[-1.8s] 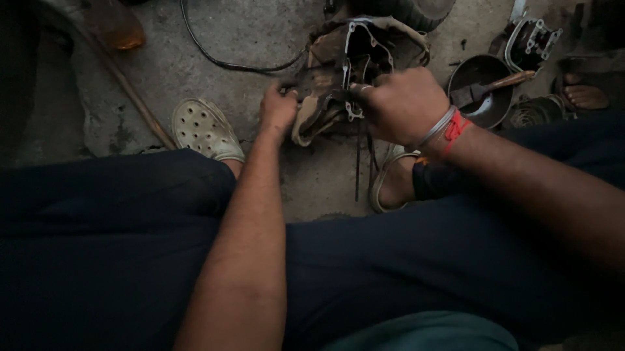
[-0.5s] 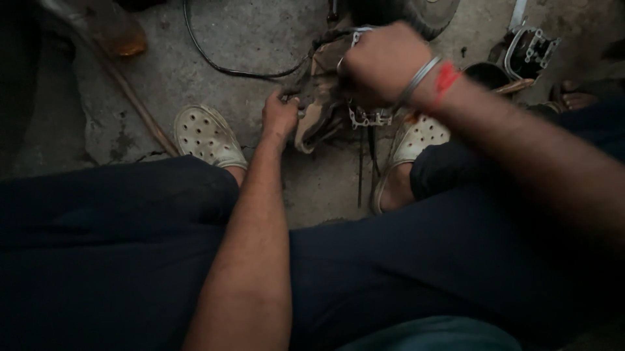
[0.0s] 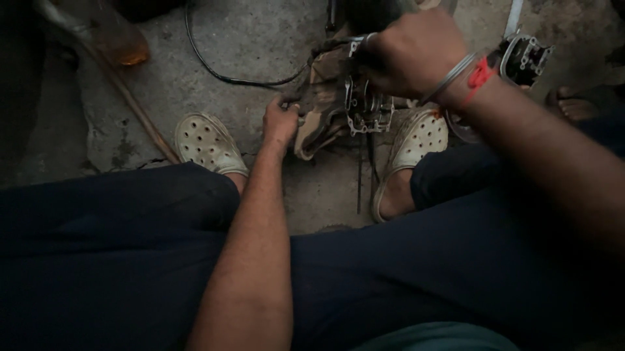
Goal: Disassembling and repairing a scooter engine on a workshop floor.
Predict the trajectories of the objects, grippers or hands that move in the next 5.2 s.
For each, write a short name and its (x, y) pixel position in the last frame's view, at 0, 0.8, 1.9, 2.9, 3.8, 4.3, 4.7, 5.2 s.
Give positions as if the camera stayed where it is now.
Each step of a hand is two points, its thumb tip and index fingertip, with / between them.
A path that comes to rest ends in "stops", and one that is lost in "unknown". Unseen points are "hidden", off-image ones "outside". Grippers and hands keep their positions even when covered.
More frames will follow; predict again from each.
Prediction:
scooter engine crankcase with attached wheel: (353, 90) (358, 90) (363, 79) (364, 90) (370, 94) (365, 95) (368, 71) (376, 87)
small dark flat scraper: (357, 60) (391, 13) outside hidden hidden hidden hidden hidden
left hand: (295, 105)/(292, 97) (295, 100)/(294, 99) (288, 78)/(292, 91) (348, 90)/(307, 87) (317, 163)/(315, 175) (398, 165)/(385, 172) (400, 147)/(396, 163) (394, 154)/(391, 168)
right hand: (365, 69)/(380, 50) (387, 35)/(392, 9) (387, 8)/outside unknown

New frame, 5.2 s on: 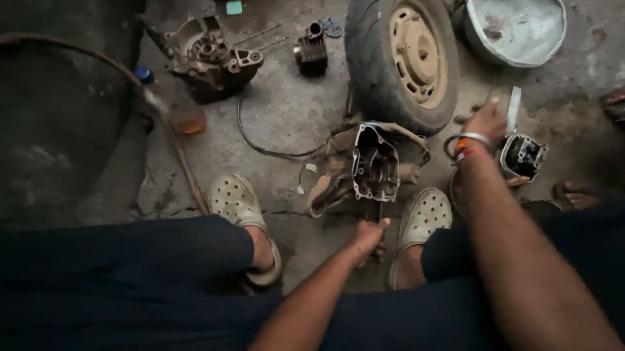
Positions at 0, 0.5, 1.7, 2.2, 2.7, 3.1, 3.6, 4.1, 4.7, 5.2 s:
scooter engine crankcase with attached wheel: (371, 162) (375, 168) (380, 171) (373, 181) (371, 191) (377, 184) (378, 133) (382, 140) (378, 154) (372, 142)
small dark flat scraper: hidden (362, 115) hidden hidden hidden hidden hidden hidden (454, 120) (381, 174)
left hand: (387, 220)/(385, 234) (393, 224)/(385, 236) (392, 227)/(385, 237) (389, 222)/(381, 230) (387, 224)/(379, 232) (391, 222)/(381, 229) (392, 221)/(384, 226) (395, 222)/(385, 220) (395, 216)/(391, 234) (395, 223)/(392, 236)
right hand: (494, 96)/(478, 110) (363, 118)/(368, 104) (349, 123)/(354, 113) (337, 151)/(345, 145) (327, 164)/(328, 157) (332, 157)/(335, 151) (314, 182)/(319, 177) (315, 192)/(319, 179) (450, 136)/(449, 113) (396, 191)/(395, 167)

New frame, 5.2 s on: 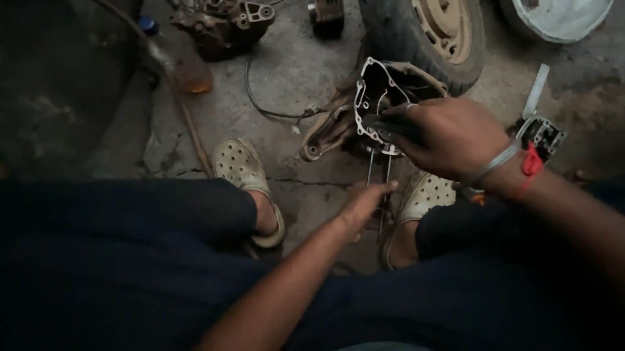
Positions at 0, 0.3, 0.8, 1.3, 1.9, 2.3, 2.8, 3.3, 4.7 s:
scooter engine crankcase with attached wheel: (379, 98) (372, 88) (368, 78) (368, 79) (374, 87) (373, 83) (374, 84) (373, 83) (368, 84)
small dark flat scraper: (385, 124) (352, 117) (340, 108) (342, 118) (335, 125) (340, 124) (344, 119) (343, 123) (348, 103)
left hand: (394, 181)/(390, 196) (384, 186)/(374, 183) (380, 182)/(373, 179) (379, 181)/(373, 178) (389, 178)/(384, 173) (381, 179)/(374, 174) (382, 180)/(373, 177) (382, 180)/(375, 177) (386, 183)/(376, 178)
right hand: (398, 141)/(399, 118) (362, 133)/(356, 107) (346, 118)/(363, 117) (349, 129)/(355, 121) (334, 143)/(345, 136) (347, 137)/(361, 127) (347, 120)/(361, 116) (345, 127)/(347, 115) (359, 102)/(364, 96)

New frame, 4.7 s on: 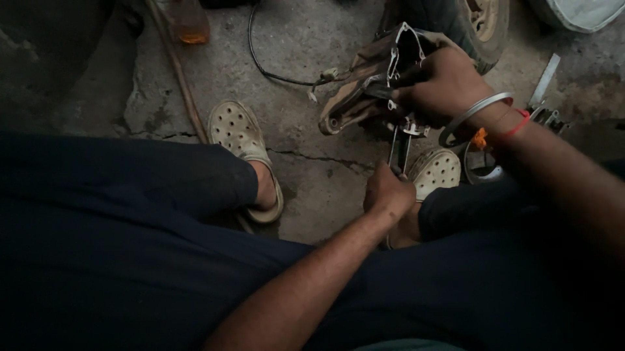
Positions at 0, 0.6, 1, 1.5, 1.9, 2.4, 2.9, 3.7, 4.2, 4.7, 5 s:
scooter engine crankcase with attached wheel: (400, 68) (405, 67) (402, 76) (405, 76) (404, 76) (409, 73) (397, 79) (394, 89) (393, 89) (388, 77) (387, 75)
small dark flat scraper: (383, 91) (367, 101) (325, 127) (372, 109) (362, 112) (379, 113) (393, 81) (391, 71) (390, 67) (380, 87) (376, 89)
left hand: (407, 182)/(395, 174) (403, 178)/(391, 170) (417, 189)/(394, 176) (405, 179)/(390, 172) (427, 191)/(394, 161) (413, 181)/(395, 176) (401, 178)/(391, 173) (404, 179)/(391, 168) (403, 180)/(387, 172) stops
right hand: (397, 91)/(402, 84) (380, 97)/(381, 108) (340, 131)/(342, 134) (386, 113)/(382, 112) (374, 113)/(369, 117) (405, 127)/(398, 116) (405, 80)/(401, 69) (396, 80)/(394, 64) (397, 77)/(390, 60) (392, 91)/(381, 77) (384, 101)/(378, 79)

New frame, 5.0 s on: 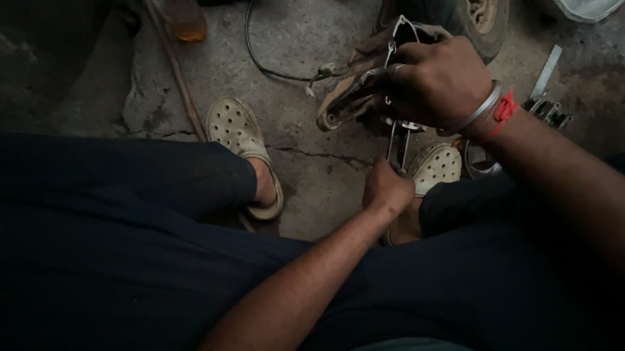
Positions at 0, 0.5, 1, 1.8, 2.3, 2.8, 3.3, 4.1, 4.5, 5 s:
scooter engine crankcase with attached wheel: (387, 68) (397, 47) (400, 47) (397, 64) (402, 70) (399, 65) (398, 73) (399, 69) stops
small dark flat scraper: (376, 84) (364, 90) (349, 101) (383, 99) (375, 109) (390, 104) (369, 115) (386, 109) (371, 112) (406, 94)
right hand: (384, 96)/(377, 73) (372, 100)/(373, 82) (374, 101)/(362, 83) (405, 101)/(398, 86) (394, 120)/(377, 111) (412, 102)/(400, 97) (383, 126)/(366, 115) (400, 115)/(390, 106) (373, 128)/(369, 118) (401, 105)/(413, 86)

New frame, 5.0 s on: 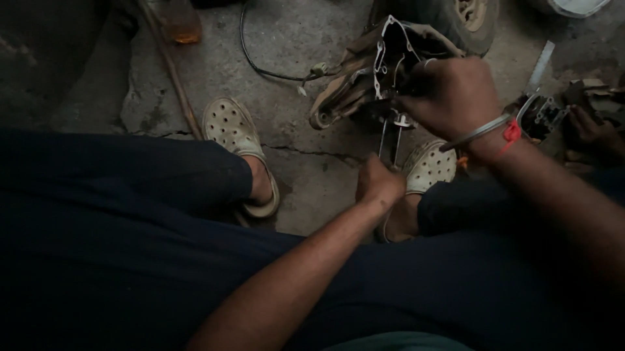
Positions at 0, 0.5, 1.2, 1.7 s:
scooter engine crankcase with attached wheel: (393, 64) (388, 63) (373, 68) (372, 66)
small dark flat scraper: (400, 90) (390, 78) (382, 80) (378, 78)
right hand: (396, 101)/(408, 82) (382, 86)/(392, 69) (376, 88)/(384, 72) (365, 92)/(374, 73)

